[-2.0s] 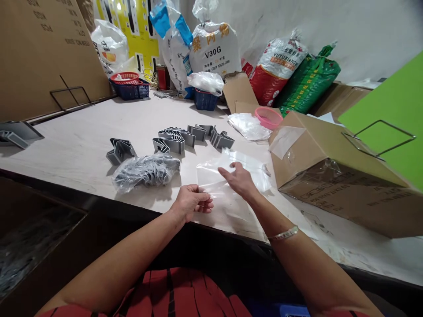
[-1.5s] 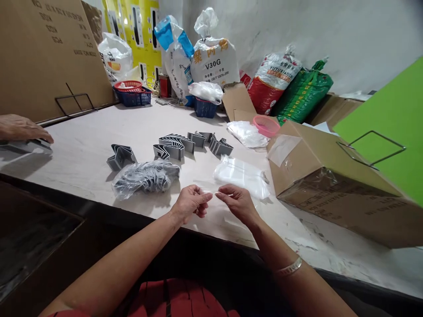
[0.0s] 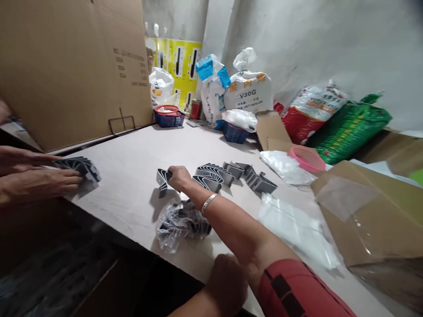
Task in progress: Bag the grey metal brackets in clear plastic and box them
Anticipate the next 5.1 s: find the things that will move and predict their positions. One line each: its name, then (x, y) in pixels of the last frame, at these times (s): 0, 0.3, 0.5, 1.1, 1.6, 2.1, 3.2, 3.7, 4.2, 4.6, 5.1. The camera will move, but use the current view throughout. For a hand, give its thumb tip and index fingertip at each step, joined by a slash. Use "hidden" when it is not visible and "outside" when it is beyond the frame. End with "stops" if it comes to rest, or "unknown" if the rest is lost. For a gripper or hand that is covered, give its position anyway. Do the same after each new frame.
small nested stack of grey brackets: (164, 180) (237, 174) (248, 190) (248, 185) (250, 191) stops
clear plastic bag: (254, 286) (275, 279) (268, 275) (269, 277) (269, 272) (275, 276) (307, 273) (307, 272) (298, 268) (292, 270) (283, 278)
grey metal bracket: hidden hidden hidden hidden (251, 197) (278, 218) (307, 267) (299, 267) (288, 262) (289, 268) (282, 277)
left hand: (245, 276)/(251, 275) (235, 272)/(246, 273) (234, 271)/(244, 272) (233, 267)/(243, 271) (244, 263)/(244, 269) (250, 258)/(249, 263) (310, 280)/(284, 277) (309, 285)/(283, 276) (299, 280)/(272, 270) (275, 278)/(265, 281) (269, 260)/(266, 270)
right hand: (174, 179)/(169, 176) (241, 174)/(234, 169) (252, 186)/(248, 185) (246, 187)/(250, 195) (252, 207)/(251, 210) (297, 223)/(286, 217) (329, 270)/(324, 263) (330, 291)/(318, 287) (328, 291)/(326, 294) (329, 280)/(319, 271) (307, 266)/(299, 270)

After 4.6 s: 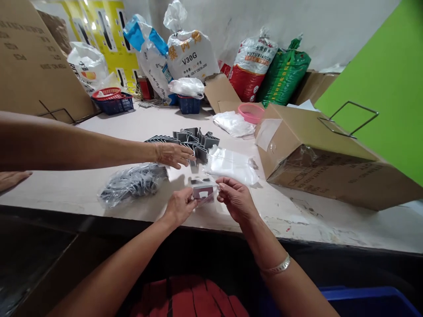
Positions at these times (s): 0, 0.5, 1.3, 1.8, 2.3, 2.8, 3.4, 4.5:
clear plastic bag: (204, 190) (197, 196) (193, 195) (163, 174) (149, 174) hidden hidden hidden
grey metal bracket: (202, 189) (197, 197) (193, 193) (164, 174) (149, 174) hidden hidden hidden
clear plastic bag: hidden hidden hidden hidden hidden (226, 199) (201, 186) (218, 195)
left hand: (198, 201)/(189, 204) (186, 189)/(187, 197) (191, 201)/(193, 203) (144, 178)/(140, 169) (146, 169)/(138, 170) (186, 190)/(180, 190) (202, 196)/(194, 193) (190, 174)/(184, 177)
right hand: (219, 185)/(219, 184) (212, 184)/(209, 188) (196, 195)/(188, 191) (169, 179)/(170, 175) (143, 196)/(146, 174) (226, 210)/(221, 211) (216, 207)/(216, 197) (222, 178)/(224, 180)

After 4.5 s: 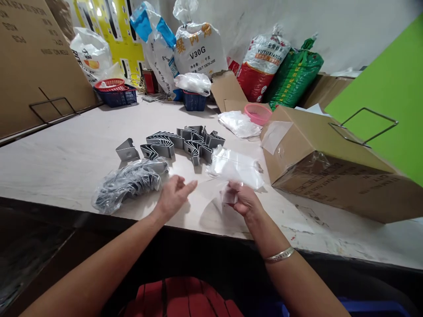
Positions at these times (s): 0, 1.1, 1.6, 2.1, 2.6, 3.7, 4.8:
clear plastic bag: (221, 198) (218, 198) (192, 203) (188, 201) (184, 200) (190, 202) (195, 196)
grey metal bracket: hidden hidden hidden (191, 155) (213, 187) (202, 209) (194, 197)
left hand: (195, 176)/(188, 178) (214, 199)/(202, 206) (180, 188)/(174, 201) unknown
right hand: (227, 180)/(229, 183) (218, 165)/(227, 164) (200, 176)/(201, 179) (189, 161)/(196, 161) (222, 179)/(217, 183) (200, 211)/(197, 209) (205, 208)/(209, 198)

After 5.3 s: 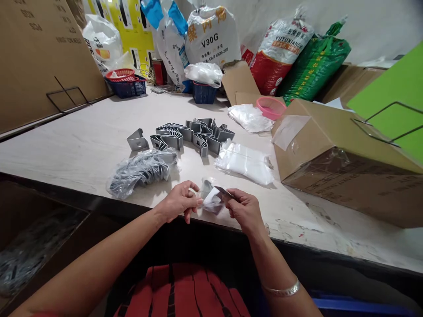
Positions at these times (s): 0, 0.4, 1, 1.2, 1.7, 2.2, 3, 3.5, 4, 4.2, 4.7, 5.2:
clear plastic bag: (209, 198) (210, 198) (210, 194) (205, 194) (204, 197) (201, 197) (193, 189) (178, 161) (163, 159) (161, 156) hidden hidden
grey metal bracket: (215, 195) (211, 197) (209, 195) (205, 194) (204, 195) (201, 196) (192, 187) (179, 162) (163, 159) (161, 156) hidden hidden
row of bagged grey brackets: (142, 172) (142, 172) (142, 172) (142, 172) (142, 172) (142, 172) (142, 172) (151, 169) (140, 176) (140, 176) (140, 174) (136, 171)
left hand: (206, 200)/(198, 193) (199, 188)/(198, 195) (199, 189)/(197, 198) (198, 187)/(198, 188) (195, 199)/(199, 186) (196, 195)/(189, 196) (203, 209)/(207, 200) (161, 167)/(158, 153) (157, 162)/(151, 155) (159, 155)/(148, 155) (165, 153)/(150, 150) (226, 167)/(217, 162)
right hand: (223, 195)/(220, 196) (226, 202)/(216, 201) (228, 183)/(227, 186) (221, 188)/(220, 190) (222, 191)/(210, 183) (216, 182)/(213, 185) (205, 188)/(197, 186) (191, 161)/(187, 160) (162, 180)/(161, 171) (155, 179)/(156, 165) (233, 163)/(233, 162) (242, 162)/(251, 158)

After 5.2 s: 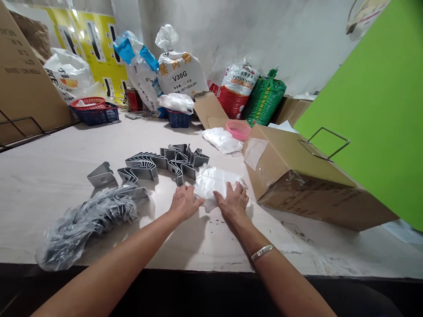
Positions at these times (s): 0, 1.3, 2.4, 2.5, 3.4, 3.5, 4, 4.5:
clear plastic bag: hidden hidden (205, 214) (200, 219) (174, 228) stops
stack of empty plastic bags: (220, 186) (226, 202) (223, 206) (223, 206) (229, 186) (230, 185) stops
left hand: (203, 199)/(195, 192) (200, 199)/(200, 198) (201, 225)/(202, 217) (185, 208)/(198, 220) (164, 236)/(158, 235) (163, 241)/(158, 236) (176, 228)/(164, 230) (180, 240)/(159, 210)
right hand: (219, 190)/(228, 183) (236, 204)/(240, 196) (202, 204)/(201, 208) (193, 210)/(191, 216) unknown

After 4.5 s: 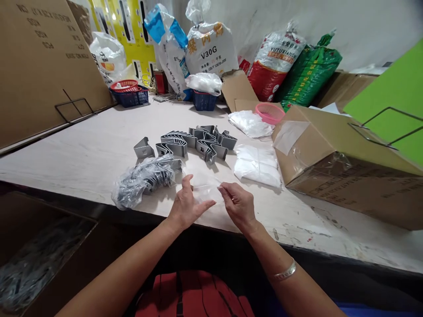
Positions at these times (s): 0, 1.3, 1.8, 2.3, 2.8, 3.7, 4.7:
clear plastic bag: (206, 192) (208, 200) (213, 198) (228, 201) (219, 194) (224, 194) (216, 205)
grey metal bracket: hidden (225, 161) (221, 215) (234, 207) (217, 193) (224, 195) (218, 201)
left hand: (213, 201)/(194, 177) (189, 196)/(192, 199) (205, 192)/(204, 195) (224, 203)/(222, 207) (213, 193)/(204, 197) (216, 198)/(211, 207) (220, 193)/(217, 195)
right hand: (221, 188)/(217, 190) (231, 160)/(228, 164) (230, 201)/(225, 204) (234, 193)/(233, 198) (234, 201)/(237, 200) (229, 205)/(223, 195) (226, 202)/(221, 193)

